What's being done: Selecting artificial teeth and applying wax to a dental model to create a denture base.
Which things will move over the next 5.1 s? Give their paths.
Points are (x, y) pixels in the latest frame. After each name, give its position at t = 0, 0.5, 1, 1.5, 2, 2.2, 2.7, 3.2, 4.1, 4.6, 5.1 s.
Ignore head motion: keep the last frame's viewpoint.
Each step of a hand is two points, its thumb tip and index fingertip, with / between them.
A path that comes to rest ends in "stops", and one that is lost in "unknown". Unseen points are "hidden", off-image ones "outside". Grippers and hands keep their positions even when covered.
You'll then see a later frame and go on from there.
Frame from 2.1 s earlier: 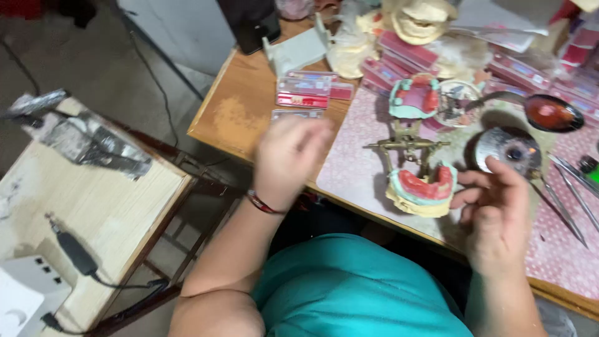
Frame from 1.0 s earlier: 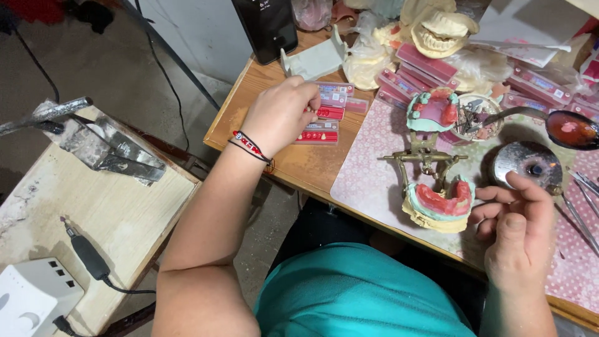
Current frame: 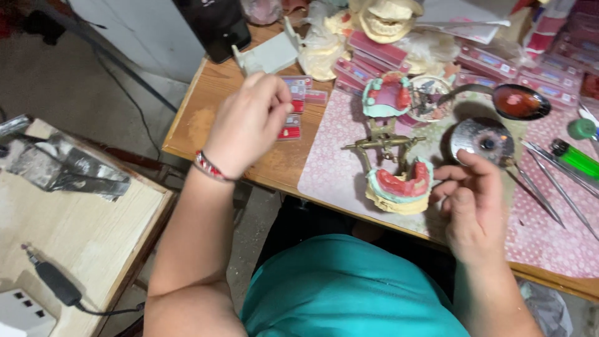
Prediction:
left hand: (287, 106)/(283, 105) (416, 182)/(414, 181) (418, 185)/(415, 183) (409, 177)/(409, 172) (419, 223)/(416, 169) (419, 218)/(419, 171) (422, 215)/(426, 176) stops
right hand: (461, 191)/(462, 158) (459, 180)/(449, 152) (456, 182)/(453, 154) (456, 181)/(453, 154) (408, 218)/(425, 196) (410, 210)/(416, 199) (412, 209)/(417, 194) (411, 209)/(416, 193) (415, 209)/(416, 191) (413, 208)/(411, 196) (416, 208)/(409, 193)

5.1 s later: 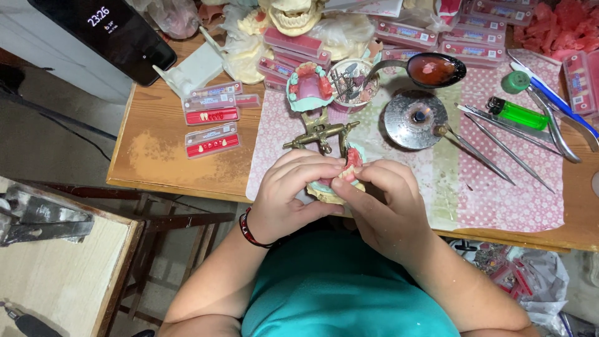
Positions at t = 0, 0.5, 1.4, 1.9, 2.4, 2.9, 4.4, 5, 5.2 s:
left hand: (351, 206)/(343, 168) (350, 208)/(342, 170) (339, 179)/(338, 166) (343, 176)/(342, 172) (343, 177)/(343, 173) (343, 176)/(343, 172) (357, 206)/(343, 169) (348, 200)/(341, 165) (339, 175)/(341, 170)
right hand: (345, 196)/(333, 184) (347, 196)/(334, 183) (356, 198)/(353, 183) (357, 197)/(355, 185) (355, 198)/(353, 186) (353, 198)/(352, 183) (342, 199)/(336, 184) stops

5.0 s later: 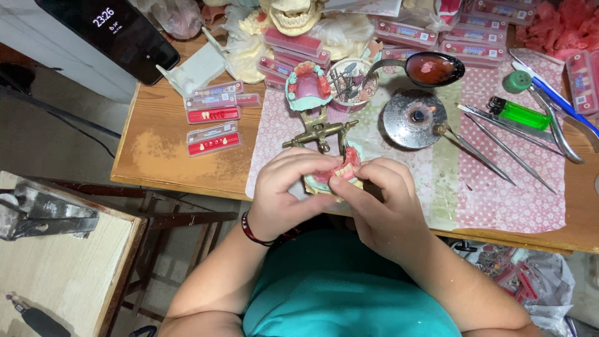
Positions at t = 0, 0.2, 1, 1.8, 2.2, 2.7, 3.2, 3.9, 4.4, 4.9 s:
left hand: (343, 198)/(336, 163) (334, 173)/(337, 168) (335, 170)/(336, 175) (335, 172)/(337, 173) (344, 215)/(334, 170) (348, 215)/(337, 169) (349, 212)/(338, 168) stops

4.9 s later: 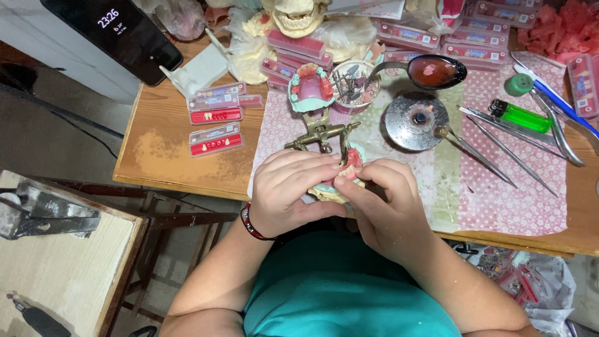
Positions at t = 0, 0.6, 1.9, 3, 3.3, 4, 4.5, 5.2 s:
metal wax spatula: (483, 160) (483, 160) (483, 160) (506, 158) (513, 132) (508, 127) (437, 164) (415, 168)
left hand: (351, 208)/(340, 168) (352, 207)/(338, 167) (348, 212)/(335, 160) (335, 201)/(348, 152) (338, 207)/(340, 153) (340, 193)/(337, 133) stops
right hand: (348, 194)/(335, 180) (348, 195)/(333, 184) (400, 181)/(403, 179) (492, 150)/(494, 132) (525, 126)/(501, 116) (517, 126)/(506, 119) (482, 176)/(463, 163) (453, 180)/(452, 169)

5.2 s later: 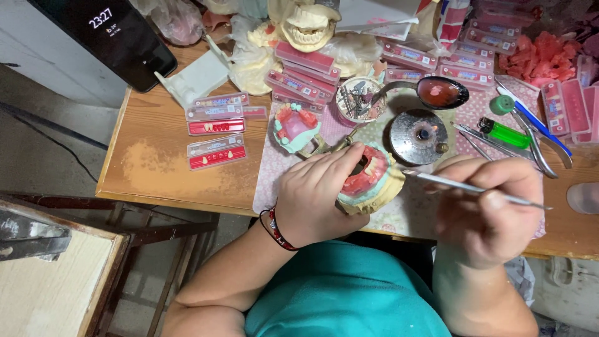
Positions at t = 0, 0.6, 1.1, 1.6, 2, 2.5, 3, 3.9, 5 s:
metal wax spatula: (473, 189) (507, 128) (486, 183) (461, 200) (466, 198) (497, 147) (499, 152) (498, 152) (462, 220)
left hand: (362, 208)/(361, 147) (361, 216)/(364, 149) (369, 217)/(367, 152) (371, 220)/(368, 152) (371, 222)/(367, 153) (362, 216)/(364, 152) (366, 213)/(366, 151) (364, 210)/(366, 151) (371, 215)/(369, 152)
right hand: (487, 197)/(479, 185) (513, 123)/(502, 120) (508, 187)/(490, 177) (480, 211)/(472, 198) (481, 208)/(476, 197) (503, 137)/(490, 140) (501, 144)/(492, 143) (501, 144)/(494, 144) (474, 229)/(450, 214)

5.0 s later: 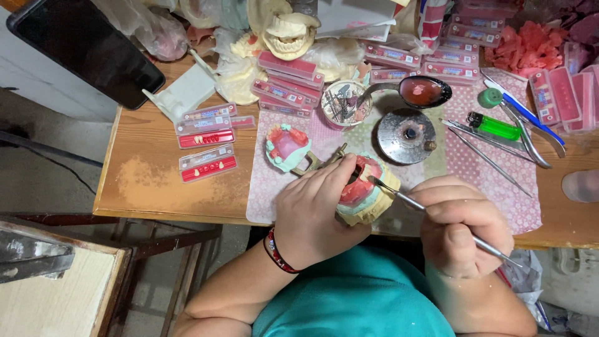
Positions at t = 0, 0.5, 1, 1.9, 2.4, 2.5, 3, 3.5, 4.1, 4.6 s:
brass articulator with dental models and red wax: (326, 164) (325, 164) (326, 164) (325, 165) (326, 166) (326, 166) (333, 171) (337, 174) (333, 172) (329, 165)
metal wax spatula: (444, 221) (448, 221) (446, 218) (438, 231) (459, 234) (466, 229) (464, 188) (480, 187) (489, 164) (475, 155)
left hand: (361, 218)/(354, 157) (359, 220)/(354, 158) (360, 221)/(355, 158) (363, 220)/(353, 159) (360, 221)/(355, 160) (359, 216)/(356, 161) (362, 225)/(364, 169) (361, 232)/(369, 176) (358, 226)/(362, 173) (353, 215)/(358, 162)
right hand: (457, 229)/(435, 214) (460, 229)/(440, 216) (455, 224)/(436, 212) (443, 240)/(426, 228) (463, 236)/(444, 227) (466, 228)/(449, 220) (465, 189)/(447, 190) (485, 184)/(466, 190) (507, 158)/(479, 157) (471, 144)/(459, 139)

